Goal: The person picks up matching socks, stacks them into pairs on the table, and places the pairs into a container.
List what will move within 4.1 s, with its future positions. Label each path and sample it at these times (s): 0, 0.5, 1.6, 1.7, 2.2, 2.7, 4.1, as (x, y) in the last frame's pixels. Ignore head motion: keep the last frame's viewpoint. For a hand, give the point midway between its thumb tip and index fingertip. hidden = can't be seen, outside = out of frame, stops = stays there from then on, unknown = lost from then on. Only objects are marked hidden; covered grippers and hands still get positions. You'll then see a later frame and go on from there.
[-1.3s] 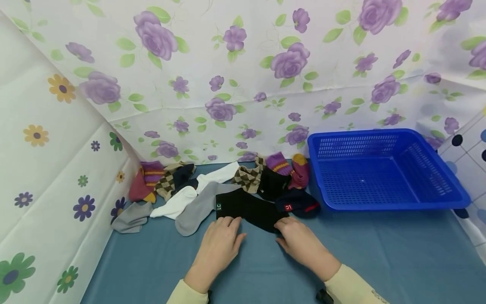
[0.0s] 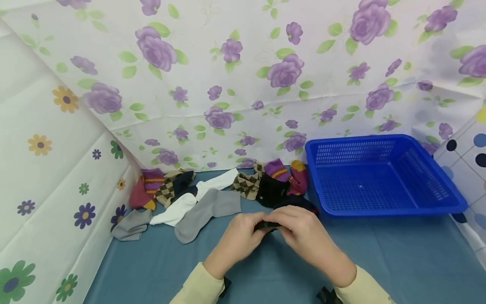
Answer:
black cotton sock: (266, 226) (280, 219) (263, 237) stops
left hand: (268, 223) (254, 220) (226, 226) (227, 227) (226, 228) (232, 223) (238, 222)
right hand: (268, 219) (296, 197) (289, 224) (289, 226) (290, 226) (283, 227) (281, 233)

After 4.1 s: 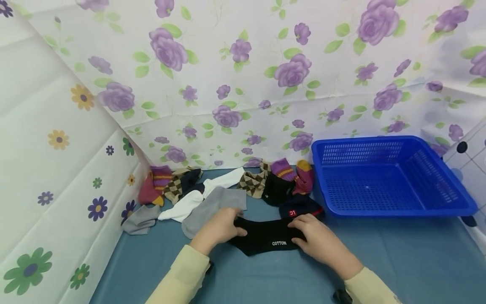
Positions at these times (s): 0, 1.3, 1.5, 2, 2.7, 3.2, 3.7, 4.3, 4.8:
black cotton sock: (278, 189) (291, 188) (292, 189) (283, 192) (254, 177) (270, 193) (274, 196) (270, 199) (262, 202)
left hand: (243, 219) (290, 189) (286, 192) (275, 180) (246, 161) (265, 183) (277, 192) (263, 184) (241, 187)
right hand: (286, 231) (290, 223) (290, 224) (288, 222) (278, 213) (269, 194) (273, 199) (271, 208) (283, 206)

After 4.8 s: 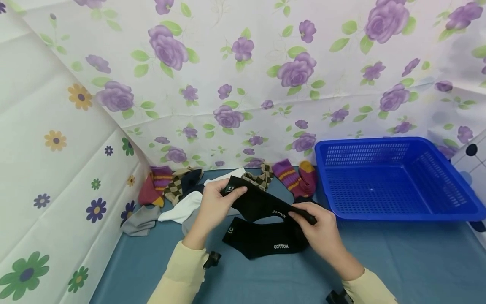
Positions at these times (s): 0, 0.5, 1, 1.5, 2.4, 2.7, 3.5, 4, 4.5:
black cotton sock: (264, 205) (262, 210) (263, 214) (265, 208) (266, 228) (267, 232) (266, 237) stops
left hand: (242, 190) (228, 202) (218, 202) (227, 199) (232, 218) (234, 223) (231, 225) (230, 223) (253, 236)
right hand: (286, 209) (293, 204) (300, 210) (293, 205) (291, 221) (291, 227) (291, 234) (290, 234) (286, 230)

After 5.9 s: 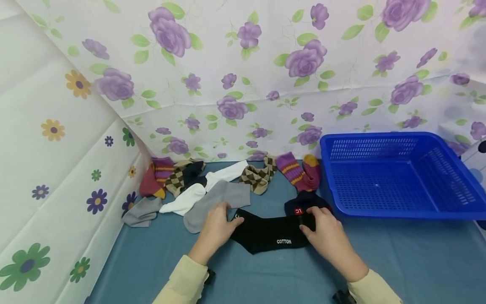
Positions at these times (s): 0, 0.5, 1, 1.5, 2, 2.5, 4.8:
black cotton sock: (269, 236) (267, 235) (267, 237) (267, 235) (281, 216) (328, 181) (384, 181)
black cotton sock: (270, 232) (269, 232) (269, 234) (268, 231) (281, 210) (327, 176) (384, 179)
left hand: (236, 212) (236, 217) (235, 223) (230, 220) (238, 205) (282, 176) (352, 171)
right hand: (299, 217) (295, 216) (291, 221) (293, 221) (311, 202) (360, 163) (404, 169)

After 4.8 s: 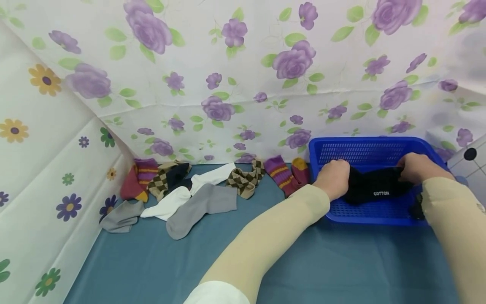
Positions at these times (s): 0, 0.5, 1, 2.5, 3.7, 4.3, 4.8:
navy sock with red logo: (292, 228) (292, 228) (292, 228) (285, 217) (285, 223) (274, 240) (266, 233)
left hand: (340, 176) (340, 177) (335, 171) (257, 205) (260, 224) (268, 219) (264, 218)

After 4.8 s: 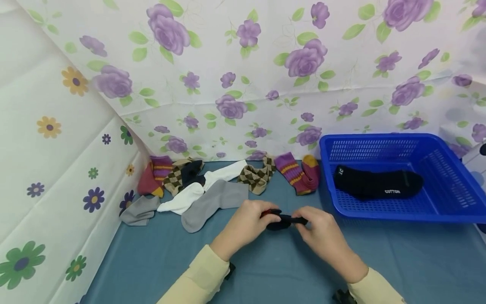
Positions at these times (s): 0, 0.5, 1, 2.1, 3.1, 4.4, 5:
navy sock with red logo: (281, 220) (272, 211) (275, 214) (267, 221) (271, 225) stops
left hand: (276, 212) (252, 186) (270, 196) (240, 203) (238, 210) (245, 222) (245, 214)
right hand: (288, 220) (298, 225) (284, 228) (296, 217) (297, 211) (293, 221) (288, 216)

